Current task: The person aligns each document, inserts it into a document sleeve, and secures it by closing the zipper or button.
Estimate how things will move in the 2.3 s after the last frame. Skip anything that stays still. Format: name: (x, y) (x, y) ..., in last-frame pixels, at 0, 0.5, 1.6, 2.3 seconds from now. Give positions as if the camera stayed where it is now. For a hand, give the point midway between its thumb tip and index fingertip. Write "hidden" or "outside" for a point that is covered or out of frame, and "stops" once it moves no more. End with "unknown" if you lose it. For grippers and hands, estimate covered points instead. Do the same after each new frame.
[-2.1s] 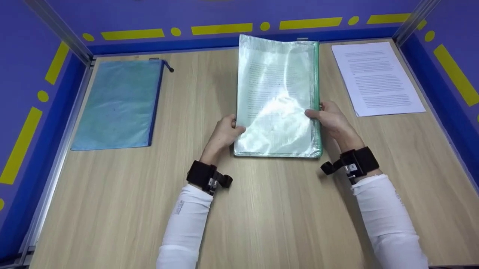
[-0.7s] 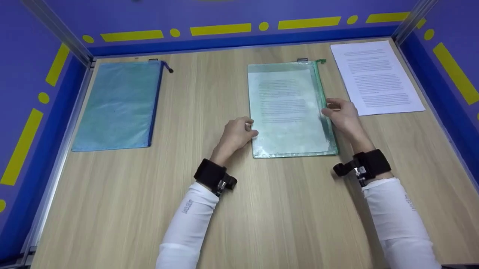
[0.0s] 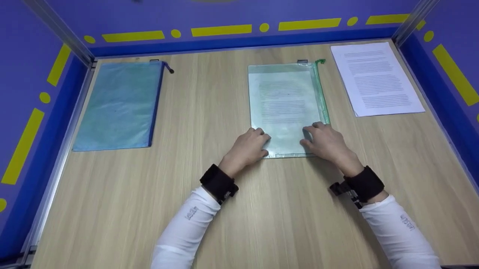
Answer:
green zipper sleeve with document: (289, 108) (293, 102) (297, 95) (302, 89)
left hand: (270, 148) (275, 144) (280, 138) (284, 131)
right hand: (306, 137) (310, 131) (316, 123) (319, 116)

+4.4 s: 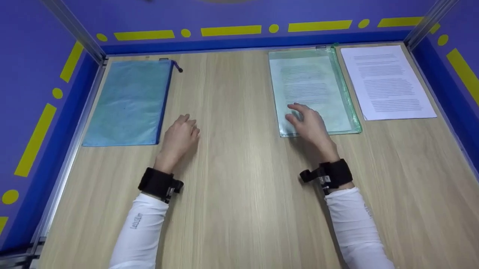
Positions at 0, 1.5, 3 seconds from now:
blue mesh zipper sleeve: (130, 102) (160, 109) (187, 113)
left hand: (198, 127) (204, 133) (182, 133)
right hand: (288, 114) (273, 125) (258, 127)

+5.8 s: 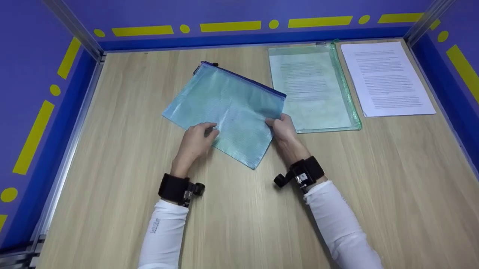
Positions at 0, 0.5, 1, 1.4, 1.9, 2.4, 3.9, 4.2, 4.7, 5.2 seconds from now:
blue mesh zipper sleeve: (227, 113) (241, 112) (248, 118) (250, 125) (255, 128) (256, 131) (252, 110) (253, 111) (254, 110) (256, 107)
left hand: (220, 130) (219, 116) (208, 102) (197, 103) (201, 104) (205, 114) (218, 103) (228, 105) (239, 113) (243, 116)
right hand: (268, 121) (283, 118) (288, 118) (292, 119) (298, 119) (299, 117) (290, 106) (282, 108) (269, 112) (255, 118)

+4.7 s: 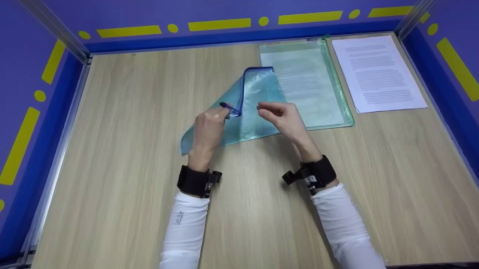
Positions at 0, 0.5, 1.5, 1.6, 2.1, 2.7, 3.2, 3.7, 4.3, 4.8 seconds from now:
blue mesh zipper sleeve: (245, 111) (248, 108) (246, 107) (246, 107) (246, 108) (244, 108) (243, 110) (245, 112) (249, 114) (255, 117)
right hand: (261, 111) (247, 119) (249, 119) (250, 120) (253, 122) (254, 114) (254, 107) (257, 99) (266, 92) (279, 89)

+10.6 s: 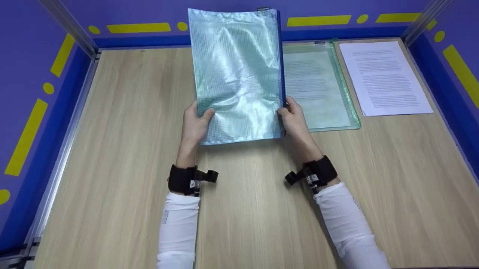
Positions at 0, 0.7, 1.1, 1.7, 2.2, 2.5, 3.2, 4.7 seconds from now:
blue mesh zipper sleeve: (239, 78) (227, 92) (226, 102) (226, 104) (225, 103) (225, 101) (221, 95) (221, 92)
left hand: (216, 107) (204, 113) (199, 116) (197, 115) (230, 139) (233, 142) (230, 134) (230, 132)
right hand: (281, 106) (268, 115) (265, 121) (265, 124) (259, 144) (261, 144) (257, 137) (268, 125)

